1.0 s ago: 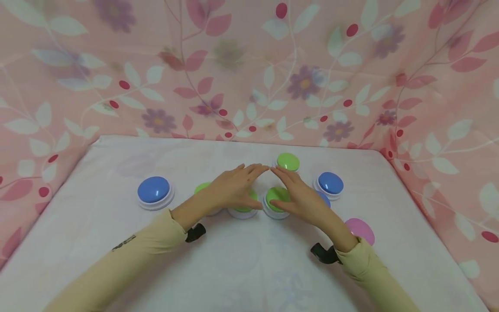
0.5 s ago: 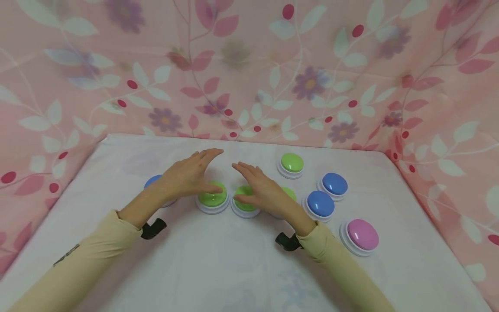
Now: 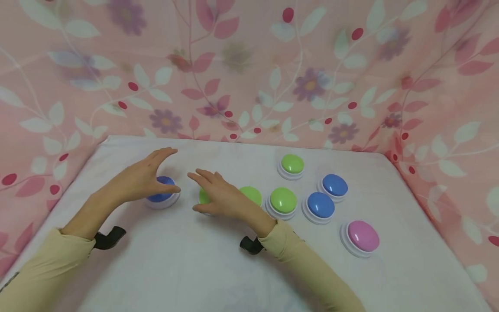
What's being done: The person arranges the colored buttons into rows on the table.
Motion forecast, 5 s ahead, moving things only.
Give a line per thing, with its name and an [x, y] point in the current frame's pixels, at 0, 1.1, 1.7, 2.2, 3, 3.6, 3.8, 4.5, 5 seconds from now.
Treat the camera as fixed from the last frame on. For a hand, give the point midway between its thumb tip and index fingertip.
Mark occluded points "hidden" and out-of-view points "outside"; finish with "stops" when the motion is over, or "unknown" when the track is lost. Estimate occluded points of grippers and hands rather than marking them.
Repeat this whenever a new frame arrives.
blue button with white base: [162, 192] [162, 191] [161, 191] [160, 191] [168, 184] [196, 201] [201, 207] [205, 223] [205, 229]
left hand: [176, 170] [158, 192] [158, 192] [157, 192] [164, 186] [188, 207] [193, 214] [198, 229] [199, 234]
right hand: [188, 192] [160, 202] [160, 202] [160, 202] [169, 192] [198, 210] [202, 216] [206, 233] [205, 239]

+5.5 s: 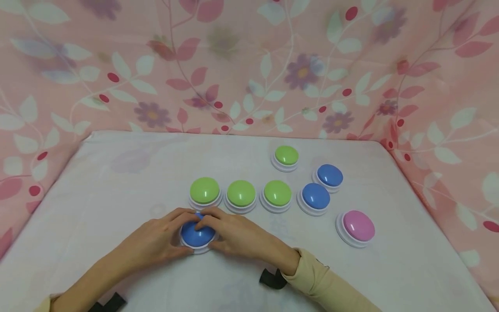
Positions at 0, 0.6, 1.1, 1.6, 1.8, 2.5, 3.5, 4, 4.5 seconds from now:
left hand: [194, 237] [194, 239] [191, 237] [188, 228] [190, 219] [225, 181] [283, 141] [293, 146] [288, 158]
right hand: [200, 240] [201, 241] [200, 242] [203, 235] [208, 223] [246, 176] [287, 154] [289, 157] [287, 162]

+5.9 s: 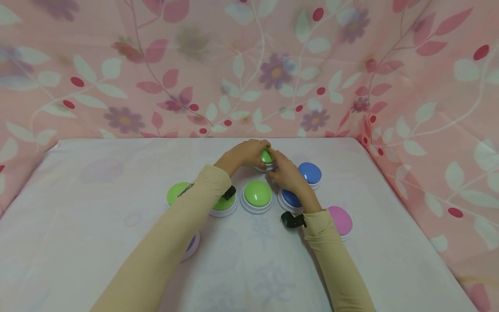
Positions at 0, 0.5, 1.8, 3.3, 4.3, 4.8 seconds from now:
green button with white base: [265, 158] [265, 152] [248, 151] [222, 208] [222, 229] [223, 233]
left hand: [266, 157] [266, 152] [243, 155] [218, 213] [218, 233] [218, 236]
right hand: [266, 161] [264, 155] [253, 154] [230, 211] [227, 231] [228, 234]

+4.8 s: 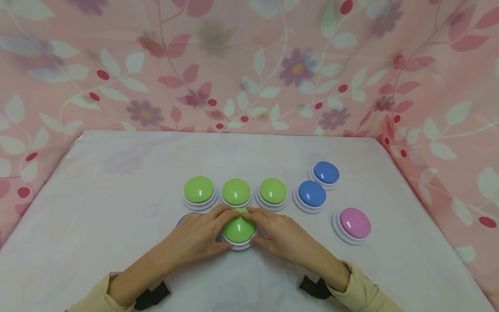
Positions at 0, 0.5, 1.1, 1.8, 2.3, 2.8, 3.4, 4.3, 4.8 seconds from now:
left hand: [234, 232] [235, 231] [234, 233] [232, 233] [234, 230] [236, 225] [255, 216] [313, 173] [326, 164]
right hand: [244, 230] [244, 228] [243, 232] [243, 231] [244, 230] [252, 217] [296, 183] [332, 166] [347, 168]

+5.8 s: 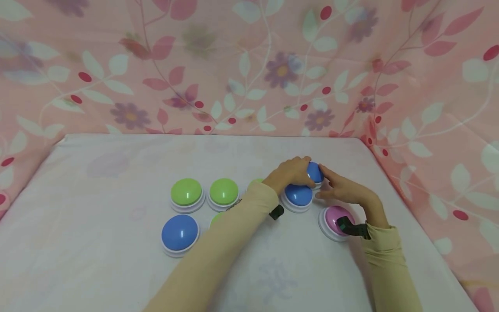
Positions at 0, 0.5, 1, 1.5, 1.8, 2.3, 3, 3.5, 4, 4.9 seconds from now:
blue button with white base: [312, 174] [313, 174] [315, 171] [320, 161] [317, 159] [311, 157] [307, 160] [303, 162] [289, 177] [275, 214]
left hand: [312, 173] [313, 174] [317, 170] [320, 161] [318, 159] [313, 158] [307, 161] [302, 168] [289, 189] [273, 228]
right hand: [316, 179] [316, 179] [318, 175] [322, 164] [319, 162] [313, 159] [311, 160] [309, 164] [296, 179] [281, 215]

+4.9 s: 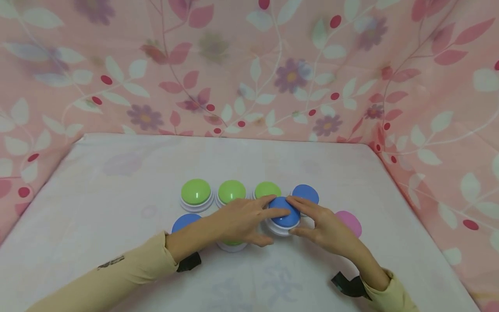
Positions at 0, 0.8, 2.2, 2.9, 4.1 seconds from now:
blue button with white base: [283, 215] [274, 227] [273, 234] stops
left hand: [280, 229] [273, 242] [270, 247] [270, 247] [319, 233]
right hand: [288, 216] [278, 229] [275, 234] [276, 234] [316, 217]

